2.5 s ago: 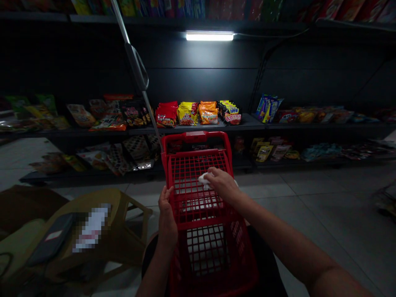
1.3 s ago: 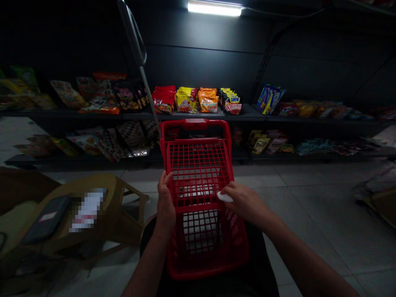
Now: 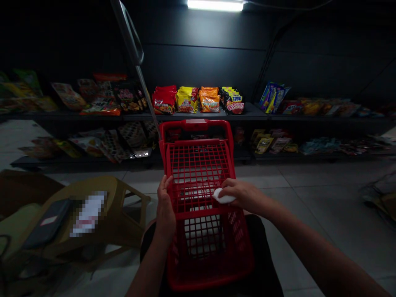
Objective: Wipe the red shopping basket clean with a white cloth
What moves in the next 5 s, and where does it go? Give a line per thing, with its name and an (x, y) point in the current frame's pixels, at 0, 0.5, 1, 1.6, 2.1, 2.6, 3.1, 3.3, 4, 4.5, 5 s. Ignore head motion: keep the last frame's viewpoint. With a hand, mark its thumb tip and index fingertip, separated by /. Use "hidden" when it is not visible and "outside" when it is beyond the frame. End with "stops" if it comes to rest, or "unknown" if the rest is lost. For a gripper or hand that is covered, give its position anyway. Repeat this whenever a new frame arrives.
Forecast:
white cloth: (222, 196) (215, 171) (219, 155) (231, 194) (223, 159) (223, 178) (214, 170) (212, 206) (199, 197) (192, 153) (180, 191)
right hand: (227, 201)/(219, 199) (215, 177)/(214, 172) (220, 157)/(221, 155) (230, 197)/(230, 194) (224, 164)/(225, 161) (223, 177)/(224, 175) (214, 177)/(214, 172) (214, 209)/(212, 204) (198, 200)/(196, 193) (188, 155)/(189, 150) (179, 196)/(177, 190)

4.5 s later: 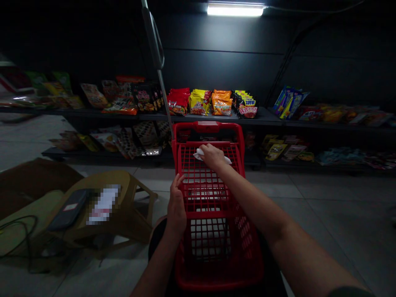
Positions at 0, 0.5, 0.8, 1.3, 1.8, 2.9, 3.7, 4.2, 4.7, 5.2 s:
white cloth: (203, 155) (190, 192) (189, 152) (195, 217) (197, 151) (197, 172) (239, 179) (203, 192) (242, 196) (217, 207)
left hand: (176, 192)/(179, 177) (172, 193)/(172, 177) (172, 193)/(171, 176) (170, 194)/(170, 177) (174, 191)/(174, 176) stops
right hand: (200, 156)/(201, 152) (189, 197)/(188, 190) (186, 155)/(188, 150) (195, 221)/(190, 213) (186, 159)/(182, 155) (196, 185)/(187, 178) (240, 184)/(230, 178) (202, 203)/(192, 199) (248, 201)/(237, 199) (210, 219)/(199, 214)

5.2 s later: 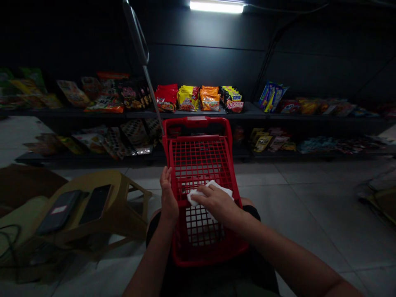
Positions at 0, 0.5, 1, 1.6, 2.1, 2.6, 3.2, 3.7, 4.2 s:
white cloth: (207, 192) (234, 192) (228, 141) (231, 186) (199, 197) (216, 198) (191, 177) (186, 167) (186, 170)
left hand: (162, 183)/(165, 168) (166, 182)/(167, 168) (167, 179)/(167, 167) (169, 181)/(169, 167) (161, 183)/(167, 167) (154, 186)/(165, 167) (147, 188)/(156, 169) stops
right hand: (201, 203)/(192, 199) (236, 194)/(227, 187) (225, 139)/(223, 139) (230, 187)/(226, 178) (190, 207)/(184, 203) (213, 208)/(203, 205) (174, 174)/(170, 175) (171, 167)/(171, 168) (172, 166)/(171, 166)

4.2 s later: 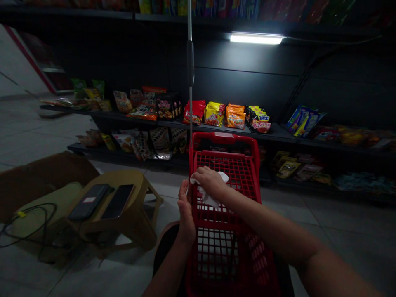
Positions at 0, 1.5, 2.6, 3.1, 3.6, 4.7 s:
small red shopping basket cart: (226, 217) (226, 207) (232, 222) (232, 221) (231, 220) (226, 214)
white cloth: (210, 186) (222, 153) (253, 226) (248, 166) (255, 214) (256, 212)
left hand: (177, 200)/(184, 181) (188, 193)/(191, 181) (198, 198)/(201, 185) unknown
right hand: (197, 180)/(195, 180) (217, 157)/(209, 149) (255, 244)/(242, 236) (253, 168)/(246, 162) (256, 234)/(244, 227) (259, 234)/(248, 233)

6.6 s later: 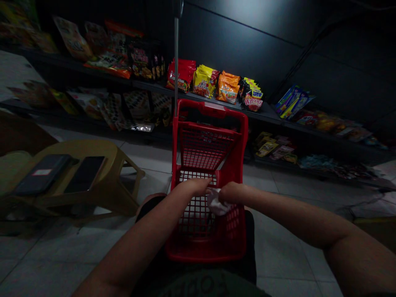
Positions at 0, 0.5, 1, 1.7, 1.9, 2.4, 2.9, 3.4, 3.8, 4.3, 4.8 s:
small red shopping basket cart: (207, 180) (208, 180) (207, 182) (210, 171) (211, 168) (206, 149) (208, 145) (212, 143) (211, 141) (208, 141) (204, 144)
white cloth: (218, 202) (212, 219) (208, 231) (237, 185) (239, 174) (229, 145) (246, 181) (233, 185) (223, 188) (239, 173) (235, 175)
left hand: (209, 193)/(213, 180) (210, 186)/(212, 177) (208, 185)/(211, 177) unknown
right hand: (226, 199)/(225, 200) (226, 215)/(222, 216) (226, 249)/(223, 251) (238, 214)/(233, 209) (240, 195)/(235, 191) (233, 161)/(230, 158) (244, 179)/(246, 174) (223, 188)/(224, 182) (224, 187)/(226, 181) (242, 174)/(241, 172) (235, 176)/(236, 175)

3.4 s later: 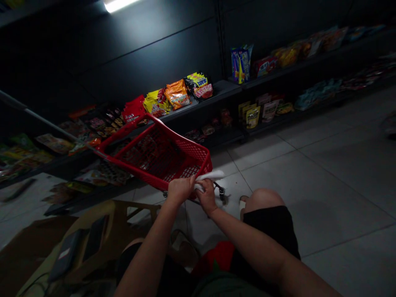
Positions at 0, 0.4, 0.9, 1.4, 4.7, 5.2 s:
small red shopping basket cart: (162, 157) (159, 156) (155, 158) (151, 164) (158, 158) (159, 162)
white cloth: (207, 179) (199, 188) (209, 165) (209, 168) (210, 184) hidden
left hand: (193, 180)/(191, 181) (191, 183)/(189, 183) (193, 182)/(192, 184) (191, 185)/(188, 189) (193, 184)/(190, 187) (192, 189)/(188, 192)
right hand: (198, 188)/(196, 182) (198, 187)/(201, 179) (210, 164)/(212, 162) (208, 169)/(211, 166) (211, 180)/(211, 176) unknown

